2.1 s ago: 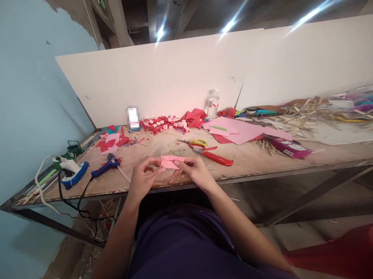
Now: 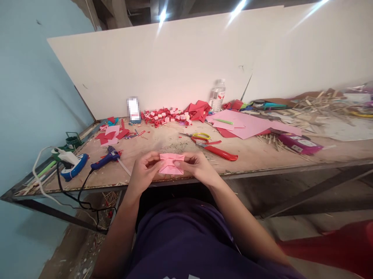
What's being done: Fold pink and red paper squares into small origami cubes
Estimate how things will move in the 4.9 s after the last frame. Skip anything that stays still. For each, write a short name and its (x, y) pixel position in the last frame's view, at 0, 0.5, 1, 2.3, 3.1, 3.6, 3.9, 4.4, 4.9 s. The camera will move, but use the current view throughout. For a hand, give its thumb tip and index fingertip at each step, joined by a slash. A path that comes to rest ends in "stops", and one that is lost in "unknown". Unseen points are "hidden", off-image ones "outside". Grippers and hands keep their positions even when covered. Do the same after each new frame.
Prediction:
left hand: (166, 160)/(164, 157) (166, 162)/(167, 161) (168, 161)/(168, 163) (167, 161)/(168, 167) (168, 162)/(169, 167) (172, 166)/(172, 166) (171, 165)/(170, 163) (171, 164)/(172, 160) (166, 160)/(165, 168)
right hand: (174, 163)/(181, 170) (175, 163)/(171, 160) (177, 163)/(171, 162) (173, 162)/(175, 169) (171, 163)/(172, 168) (172, 162)/(170, 157) (171, 168)/(167, 159) (168, 174)/(167, 160) (174, 160)/(173, 163)

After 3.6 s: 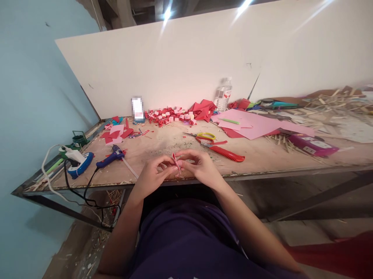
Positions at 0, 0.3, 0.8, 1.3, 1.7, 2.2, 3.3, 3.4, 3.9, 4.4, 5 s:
left hand: (177, 166)/(176, 166) (175, 165)/(174, 163) (176, 164)/(176, 160) (170, 160)/(169, 168) (172, 163)/(174, 163) (175, 163)/(175, 165) (163, 157)/(171, 158) (169, 159)/(172, 157) (171, 163)/(170, 158) (173, 162)/(174, 164) (175, 165)/(176, 169)
right hand: (176, 162)/(174, 157) (176, 168)/(171, 159) (172, 174)/(171, 160) (178, 160)/(177, 163) (178, 161)/(180, 166) (176, 162)/(180, 168) (182, 161)/(177, 160) (184, 161)/(176, 160) (185, 156)/(176, 153) (176, 163)/(177, 167) (176, 165)/(177, 171)

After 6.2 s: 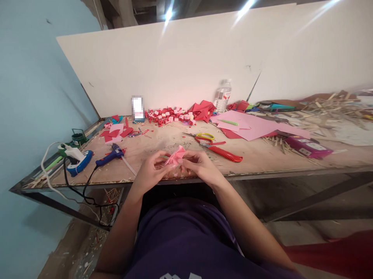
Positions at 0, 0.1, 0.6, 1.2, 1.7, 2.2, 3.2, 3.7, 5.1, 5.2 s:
left hand: (176, 164)/(173, 158) (173, 162)/(173, 160) (165, 157)/(166, 157) (166, 159)/(166, 160) (158, 156)/(158, 159) (165, 160)/(167, 154) (169, 156)/(166, 149) (171, 161)/(165, 164) (165, 152)/(159, 154) (163, 151)/(157, 153)
right hand: (176, 160)/(178, 164) (177, 158)/(178, 164) (177, 157)/(183, 169) (177, 159)/(184, 170) (183, 150)/(190, 161) (182, 151)/(187, 162) (182, 152)/(188, 155) (183, 153)/(183, 153) (184, 154)/(187, 157) (185, 153)/(190, 156)

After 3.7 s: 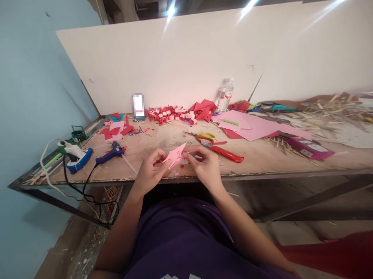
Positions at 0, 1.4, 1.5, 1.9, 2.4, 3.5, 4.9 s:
pink origami paper: (175, 157) (172, 152) (172, 150) (176, 147) (184, 156) (181, 159) (180, 159)
left hand: (172, 160)/(166, 163) (166, 151)/(160, 152) (165, 149)/(159, 151) (166, 140)/(161, 138) (181, 144)/(182, 133) (174, 156)/(170, 161) (168, 155)/(166, 158)
right hand: (185, 152)/(184, 152) (186, 153)/(189, 156) (187, 152)/(192, 155) (190, 155)/(195, 157) (185, 153)/(190, 159) (182, 157)/(181, 160) (186, 153)/(188, 158)

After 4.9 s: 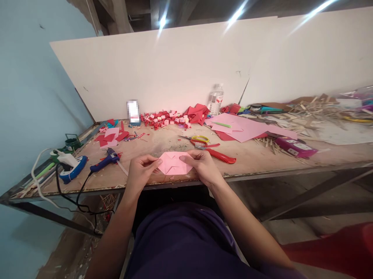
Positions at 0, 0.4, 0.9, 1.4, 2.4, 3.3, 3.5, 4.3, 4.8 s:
pink origami paper: (174, 163) (172, 168) (172, 169) (170, 168) (169, 171) (168, 168) (168, 165) (168, 157) (166, 163)
left hand: (162, 160)/(161, 163) (166, 161)/(166, 162) (165, 161)/(166, 162) (166, 166)/(167, 161) (166, 165)/(165, 169) (162, 162)/(162, 165) (161, 159)/(161, 160) (168, 161)/(169, 162) (160, 156)/(160, 156)
right hand: (179, 157)/(182, 161) (177, 162)/(176, 163) (180, 162)/(176, 160) (174, 164)/(172, 165) (173, 167)/(173, 172) (174, 163)/(173, 168) (177, 161)/(176, 167) (170, 165)/(166, 156) (173, 166)/(168, 160)

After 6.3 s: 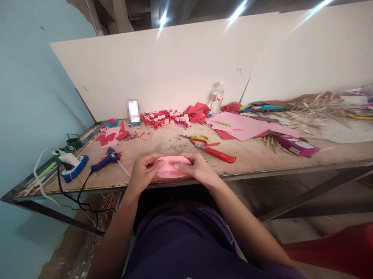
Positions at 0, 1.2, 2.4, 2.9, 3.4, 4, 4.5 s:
pink origami paper: (172, 167) (169, 166) (172, 169) (177, 163) (178, 158) (173, 162) (173, 163)
left hand: (165, 161)/(166, 159) (164, 161)/(164, 160) (167, 163)/(164, 171) (165, 161)/(160, 172) (168, 163)/(165, 171) (173, 169)/(164, 161) (172, 171)/(167, 156)
right hand: (173, 167)/(175, 167) (174, 161)/(173, 165) (176, 162)/(178, 164) (186, 148)/(192, 160) (177, 156)/(178, 161) (171, 164)/(177, 171) (171, 165)/(174, 170)

